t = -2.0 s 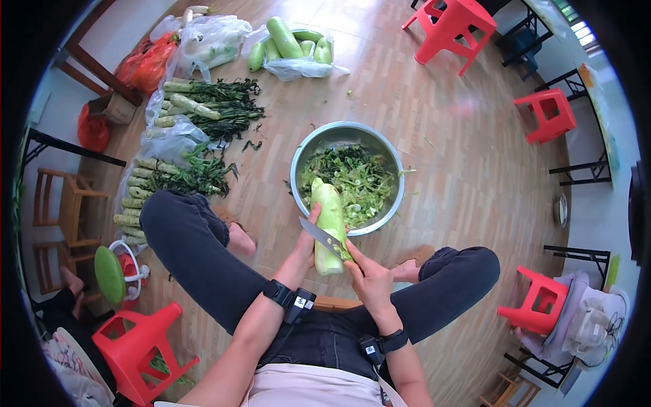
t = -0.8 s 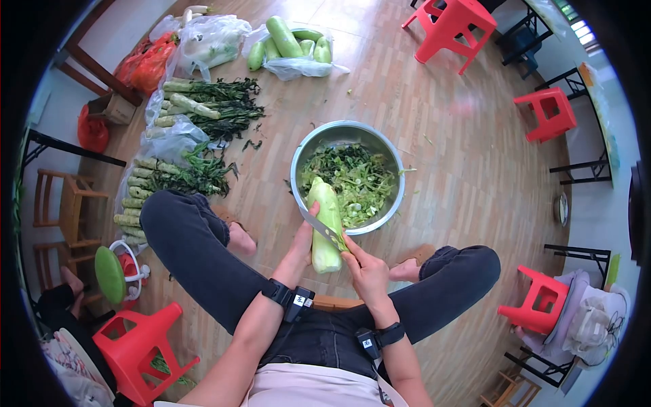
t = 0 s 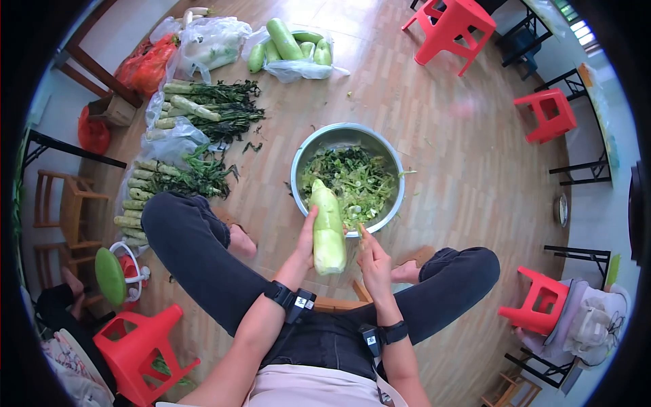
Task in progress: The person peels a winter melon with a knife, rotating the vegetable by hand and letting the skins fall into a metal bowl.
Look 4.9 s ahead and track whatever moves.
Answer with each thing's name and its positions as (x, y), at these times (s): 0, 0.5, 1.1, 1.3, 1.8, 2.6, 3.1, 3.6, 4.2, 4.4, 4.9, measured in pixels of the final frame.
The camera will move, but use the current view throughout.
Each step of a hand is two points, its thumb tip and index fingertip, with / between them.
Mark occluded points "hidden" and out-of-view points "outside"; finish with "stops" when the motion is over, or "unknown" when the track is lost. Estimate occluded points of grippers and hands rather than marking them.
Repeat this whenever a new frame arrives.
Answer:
steel kitchen knife: (362, 233) (327, 241) (325, 237) (326, 235) (325, 233) (334, 212) (323, 235) (327, 221) (368, 201) (355, 225) (374, 225)
right hand: (364, 242)/(360, 230) (347, 265)/(348, 246) (346, 263)/(349, 243) (344, 259)/(348, 239) (346, 257)/(345, 239) (350, 242)/(353, 225) (343, 259)/(345, 240) (342, 245)/(345, 230) (366, 235)/(378, 219) (352, 226)/(366, 213) (369, 251)/(382, 231)

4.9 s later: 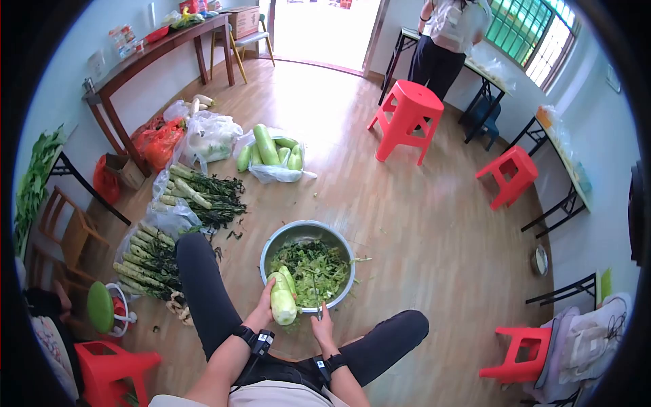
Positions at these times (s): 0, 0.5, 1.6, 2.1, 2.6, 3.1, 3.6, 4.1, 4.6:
pale green winter melon: (282, 299) (271, 313) (292, 264) (300, 251) (308, 243) stops
steel kitchen knife: (317, 298) (317, 297) (333, 245) (312, 236) (303, 240) stops
left hand: (273, 278)/(289, 285) (259, 292)/(273, 297) (291, 243)/(301, 253) (299, 236)/(310, 249) (304, 225)/(317, 243) stops
right hand: (313, 318)/(326, 304) (310, 315)/(321, 302) (333, 274)/(339, 261) (326, 254)/(325, 245) (316, 256)/(318, 241) stops

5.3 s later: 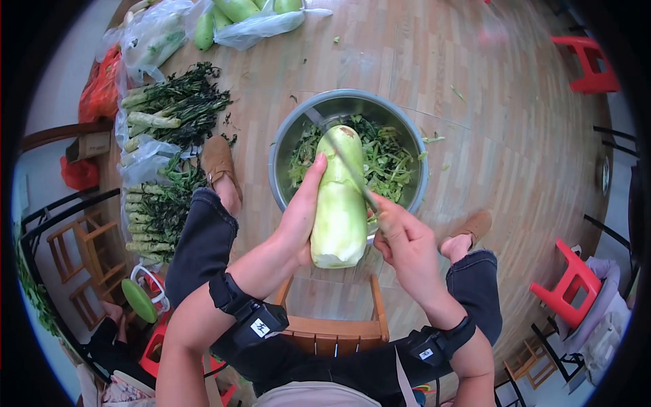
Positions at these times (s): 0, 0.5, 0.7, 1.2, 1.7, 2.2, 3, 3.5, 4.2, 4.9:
pale green winter melon: (340, 197) (336, 209) (337, 207) (344, 201) (341, 196) (359, 211) (343, 210) (347, 217) (346, 207) (348, 200)
steel kitchen knife: (348, 168) (324, 198) (325, 191) (387, 160) (328, 212) (346, 171) (309, 238) (317, 227) (327, 230) (330, 213)
left hand: (320, 156)/(358, 176) (322, 168)/(356, 187) (321, 165)/(355, 184) (328, 160)/(367, 181) (322, 154)/(369, 176) (339, 167)/(374, 188) (331, 169)/(364, 194) (330, 166)/(370, 189) (325, 152)/(365, 179) (321, 145)/(370, 175)
right hand: (376, 221)/(372, 190) (363, 245)/(367, 203) (362, 242)/(366, 201) (398, 206)/(382, 189) (371, 259)/(377, 213) (379, 231)/(387, 187) (353, 277)/(359, 225) (360, 270)/(365, 224) (372, 271)/(380, 221) (371, 266)/(377, 221)

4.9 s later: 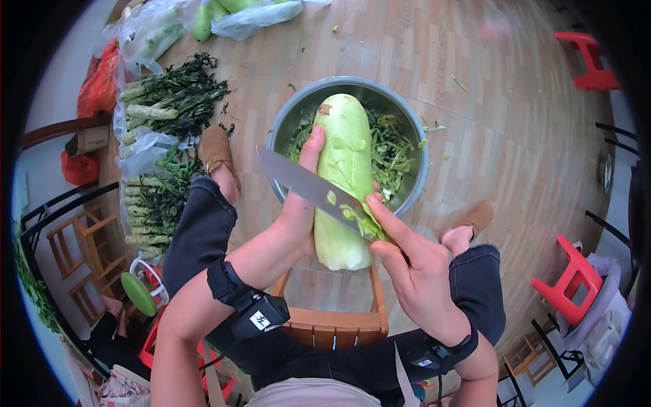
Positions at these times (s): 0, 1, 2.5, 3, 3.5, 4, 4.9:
pale green winter melon: (343, 182) (343, 184) (336, 191) (340, 192) (338, 203) (349, 188) (336, 192)
steel kitchen knife: (323, 194) (314, 195) (311, 192) (368, 138) (310, 209) (358, 148) (304, 188)
left hand: (314, 124)/(367, 157) (318, 119)/(367, 150) (317, 131)/(359, 152) (323, 127)/(365, 156) (327, 146)/(365, 169) (330, 131)/(373, 156) (316, 133)/(361, 152)
right hand: (367, 251)/(373, 203) (364, 246)/(371, 189) (356, 241)/(363, 189) (392, 199)/(380, 173) (357, 249)/(359, 201) (390, 199)/(377, 177) (352, 234)/(353, 187)

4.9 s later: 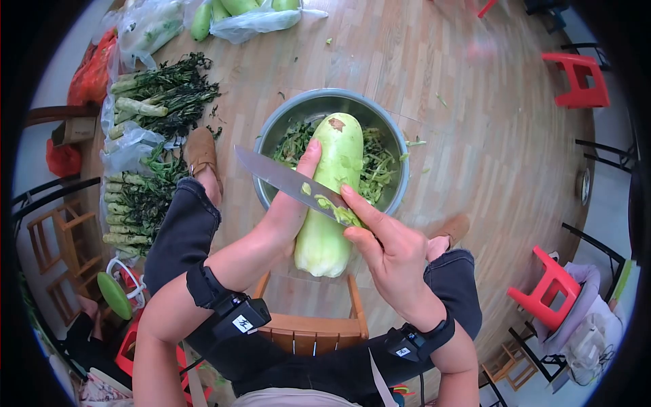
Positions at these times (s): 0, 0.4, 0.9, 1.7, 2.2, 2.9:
steel kitchen knife: (302, 189) (327, 176) (297, 218) (293, 184) (309, 206) (289, 194)
left hand: (316, 139)/(352, 160) (321, 150)/(353, 177) (324, 152)/(352, 168) (316, 141)/(350, 162) (323, 138)/(357, 167) (305, 126)/(351, 155)
right hand: (344, 235)/(348, 190) (370, 233)/(374, 189) (337, 257)/(356, 202) (339, 229)/(343, 184) (351, 254)/(367, 195) (337, 239)/(346, 187)

